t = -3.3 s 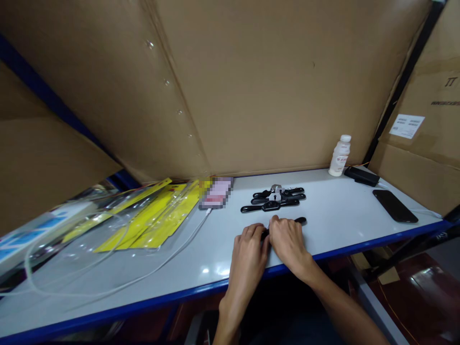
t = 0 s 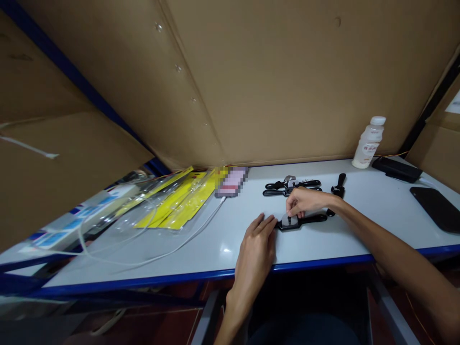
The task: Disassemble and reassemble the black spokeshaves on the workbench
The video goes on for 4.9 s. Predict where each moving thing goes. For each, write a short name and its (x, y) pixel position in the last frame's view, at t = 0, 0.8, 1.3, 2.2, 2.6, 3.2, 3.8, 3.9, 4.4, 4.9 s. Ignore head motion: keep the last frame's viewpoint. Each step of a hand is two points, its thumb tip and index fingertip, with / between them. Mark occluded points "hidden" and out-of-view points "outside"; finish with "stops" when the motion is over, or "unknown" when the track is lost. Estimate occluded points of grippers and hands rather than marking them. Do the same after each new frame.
black spokeshave cap plate: hidden hidden hidden (311, 180) (304, 185) (290, 221) stops
right hand: (289, 216)/(291, 218) (296, 183)/(295, 190) (308, 183)/(305, 179) (308, 185)/(308, 185) (303, 187)/(303, 189) (289, 217)/(293, 219) (312, 175)/(312, 179) (320, 174)/(316, 176) (305, 185)/(309, 185) (311, 181)/(313, 178)

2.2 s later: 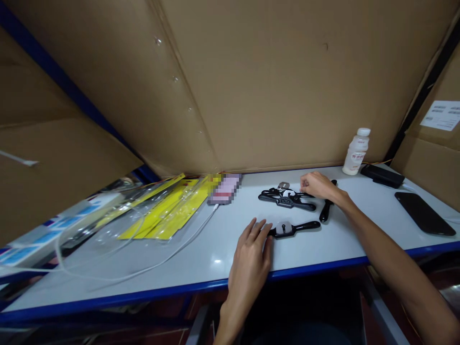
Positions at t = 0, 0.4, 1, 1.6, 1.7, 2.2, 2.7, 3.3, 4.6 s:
black spokeshave cap plate: (305, 186) (298, 191) (285, 226) (284, 228) (285, 228) (284, 227) (284, 228) (284, 228) hidden
small silver thumbscrew: hidden hidden hidden (300, 187) (300, 187) (300, 187) (300, 187) (301, 187) (281, 216)
right hand: (302, 191)/(302, 191) (297, 193)/(297, 195) (284, 223)/(288, 225) (305, 182)/(305, 186) (313, 180)/(310, 182) (299, 191)/(303, 191) (304, 188)/(307, 184) (299, 190)/(301, 187) (294, 216)/(287, 221)

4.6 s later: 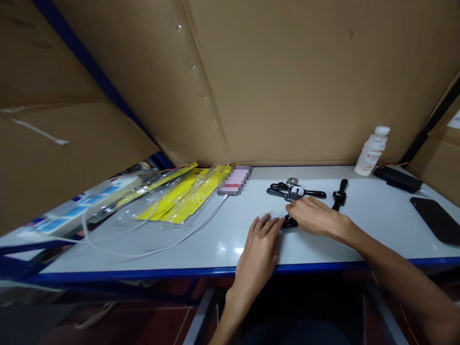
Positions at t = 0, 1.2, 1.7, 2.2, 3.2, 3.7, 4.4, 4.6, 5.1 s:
small silver thumbscrew: (289, 212) (287, 219) (290, 216) (291, 218) (291, 218) (292, 225) (289, 216) (289, 214) (291, 210)
left hand: (272, 235)/(286, 219) (277, 231)/(284, 222) (284, 230)/(291, 223) (280, 231)/(280, 223) (281, 230)/(290, 224) (280, 230)/(288, 223) (283, 227)/(284, 221) (283, 224)/(284, 220) (283, 220)/(291, 212)
right hand: (301, 213)/(293, 217) (295, 216)/(292, 223) (297, 215)/(295, 220) (296, 215)/(295, 220) (293, 213)/(300, 220) (291, 220)/(292, 219) (293, 216)/(290, 221) (294, 214)/(289, 218) (294, 207)/(295, 211)

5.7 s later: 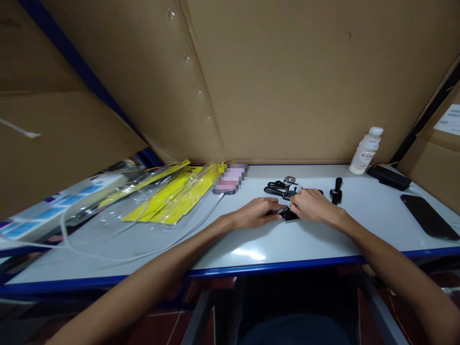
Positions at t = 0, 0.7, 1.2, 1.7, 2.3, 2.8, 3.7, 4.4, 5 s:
right hand: (294, 203)/(296, 210) (290, 209)/(284, 211) (290, 209)/(289, 210) (290, 206)/(295, 210) (289, 206)/(294, 215) (289, 208)/(294, 216) (292, 206)/(297, 215) (302, 204)/(304, 213) (302, 208)/(303, 216)

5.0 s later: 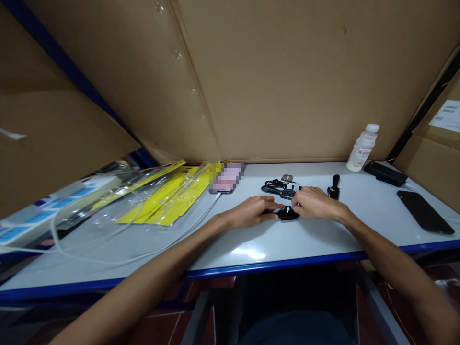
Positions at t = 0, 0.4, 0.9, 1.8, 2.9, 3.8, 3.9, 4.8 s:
left hand: (277, 215)/(287, 211) (277, 215)/(283, 213) (277, 213)/(278, 217) stops
right hand: (299, 206)/(301, 214) (300, 206)/(302, 214) (299, 206)/(301, 215) (299, 206)/(301, 214) (288, 208)/(289, 216) (293, 204)/(296, 209) (289, 207)/(294, 209) (293, 200)/(296, 205)

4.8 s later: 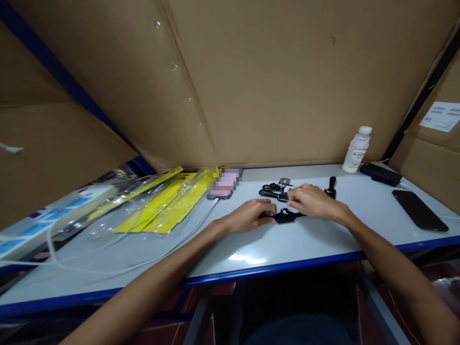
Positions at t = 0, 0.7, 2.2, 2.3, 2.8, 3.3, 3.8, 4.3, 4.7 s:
black spokeshave: (285, 217) (287, 212) (310, 179) stops
black spokeshave: (283, 196) (283, 196) (287, 197) (287, 197) (287, 201) (287, 204) stops
silver slotted spokeshave blade: (289, 190) (289, 190) (289, 190) (289, 190) (289, 190) (294, 189) (287, 198) (287, 203) (287, 203)
left hand: (274, 218)/(273, 220) (274, 214)/(275, 214) (269, 202)/(280, 195) (269, 202)/(280, 195) (271, 204)/(279, 201) (271, 204)/(279, 203) stops
right hand: (291, 203)/(294, 208) (302, 214)/(304, 216) (307, 180)/(307, 181) (299, 187)/(299, 184) (293, 193)/(295, 188) (295, 191)/(297, 192) (289, 193)/(286, 195) (291, 200)/(287, 204) (292, 187)/(288, 190)

